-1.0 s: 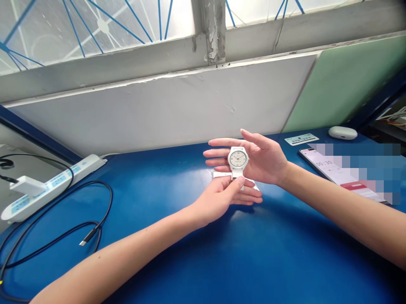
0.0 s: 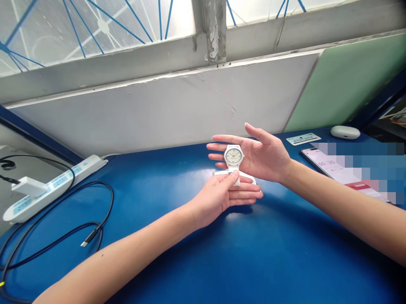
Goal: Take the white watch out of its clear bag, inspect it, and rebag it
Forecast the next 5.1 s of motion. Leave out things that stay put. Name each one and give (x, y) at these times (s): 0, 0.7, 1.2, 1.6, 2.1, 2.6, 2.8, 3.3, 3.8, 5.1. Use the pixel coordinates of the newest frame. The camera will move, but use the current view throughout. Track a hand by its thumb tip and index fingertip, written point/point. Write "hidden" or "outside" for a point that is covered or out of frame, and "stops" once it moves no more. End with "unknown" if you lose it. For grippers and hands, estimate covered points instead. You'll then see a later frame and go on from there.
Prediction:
white wristwatch: (233, 158) (231, 147) (247, 179) (254, 171) (260, 170) (257, 175) (257, 175) (255, 176) (251, 178) hidden
left hand: (243, 169)/(254, 182) (237, 161)/(238, 169) (238, 188)/(241, 180) (241, 193)/(240, 171) (236, 187)/(236, 170) (239, 188)/(237, 172) (238, 190)/(238, 172) (239, 191)/(238, 171) (240, 192)/(238, 172) (241, 197)/(239, 171)
right hand: (243, 124)/(215, 139) (239, 131)/(225, 135) (263, 194)/(248, 174) (275, 177)/(261, 168) (279, 173)/(265, 166) (270, 182)/(254, 176) (265, 189)/(250, 176) (270, 194)/(254, 180) (272, 189)/(257, 172) (259, 195)/(249, 174)

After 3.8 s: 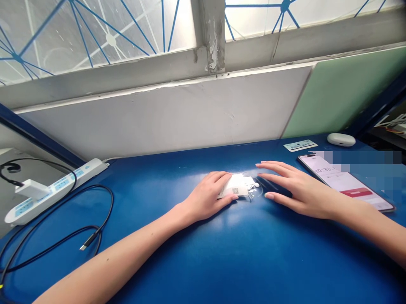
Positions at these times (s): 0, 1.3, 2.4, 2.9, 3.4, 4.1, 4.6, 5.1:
clear plastic bag with white card: (239, 187) (239, 186) (239, 188) (238, 187) (240, 187) (239, 187) (246, 192) (245, 186)
left hand: (238, 198)/(236, 178) (239, 203)/(238, 177) (239, 204)/(236, 177) (239, 204)/(238, 177) (240, 203)/(238, 178) (239, 201)/(238, 178) (240, 202)/(246, 184) (237, 197)/(243, 176)
right hand: (269, 196)/(255, 178) (256, 202)/(247, 180) (254, 201)/(243, 182) (253, 205)/(243, 182) (253, 204)/(239, 180) (251, 200)/(238, 183) (262, 184)/(248, 175) (265, 183)/(258, 183)

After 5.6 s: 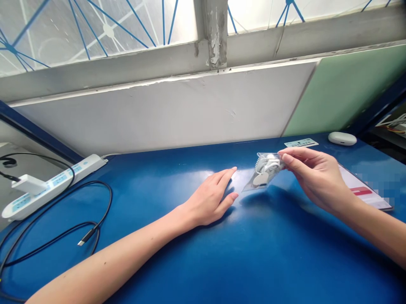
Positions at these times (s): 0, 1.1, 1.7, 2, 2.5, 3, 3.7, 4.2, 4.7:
white wristwatch: (268, 165) (246, 193) (244, 189) (241, 188) (238, 183) (239, 185) (241, 185) (242, 184) (240, 181)
clear plastic bag with white card: (262, 173) (246, 193) (245, 191) (243, 190) (239, 187) (241, 187) (242, 187) (243, 187) (241, 183)
left hand: (236, 195)/(238, 170) (240, 211)/(236, 173) (234, 195)/(233, 185) (231, 192)/(230, 186) (229, 194)/(232, 178) (229, 192)/(230, 172) (237, 197)/(229, 167) (239, 210)/(232, 171) (232, 198)/(231, 172)
right hand: (283, 157)/(279, 154) (255, 203)/(246, 173) (255, 202)/(246, 173) (251, 202)/(241, 174) (247, 196)/(238, 170) (250, 198)/(241, 171) (252, 198)/(242, 171) (255, 198)/(246, 166) (255, 189)/(249, 167)

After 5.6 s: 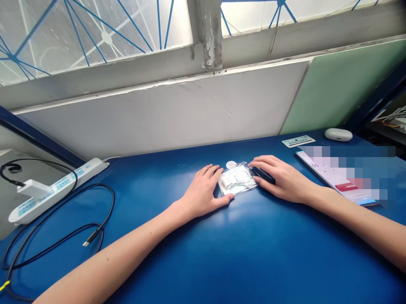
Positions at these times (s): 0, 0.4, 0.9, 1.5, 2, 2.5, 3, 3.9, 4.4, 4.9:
left hand: (234, 197)/(224, 170) (233, 196)/(224, 169) (235, 200)/(224, 170) (234, 198)/(226, 169) (234, 198)/(225, 170) (234, 200)/(225, 169) (234, 198)/(225, 170) (232, 192)/(224, 172) (228, 186)/(227, 169) (231, 197)/(227, 169)
right hand: (256, 179)/(248, 168) (255, 188)/(244, 165) (256, 190)/(247, 169) (256, 191)/(245, 167) (256, 190)/(245, 166) (256, 190)/(246, 167) (255, 190)/(246, 167) (256, 193)/(245, 168) (257, 174)/(251, 176) (255, 175)/(247, 164)

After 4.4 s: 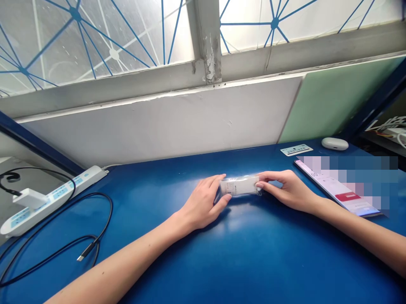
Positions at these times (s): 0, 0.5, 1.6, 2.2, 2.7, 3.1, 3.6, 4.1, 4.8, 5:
left hand: (228, 196)/(227, 178) (232, 207)/(228, 178) stops
right hand: (257, 183)/(252, 185) (255, 184)/(248, 173) (254, 200)/(244, 176) (253, 200)/(245, 176) (253, 200)/(246, 175) (253, 200)/(246, 175) (253, 200)/(246, 176) (253, 200)/(245, 176) (254, 197)/(242, 177) (256, 196)/(242, 178)

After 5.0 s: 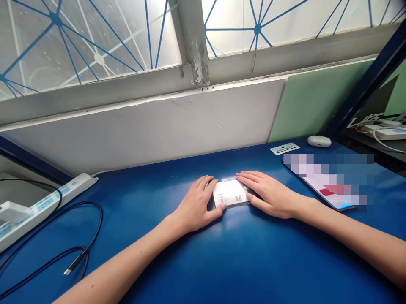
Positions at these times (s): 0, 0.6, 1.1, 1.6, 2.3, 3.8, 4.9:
right hand: (247, 196)/(234, 179) (244, 190)/(234, 182) (248, 187)/(232, 175) (247, 187)/(230, 178) (253, 185)/(237, 181) (248, 187)/(244, 191) (244, 198)/(237, 193)

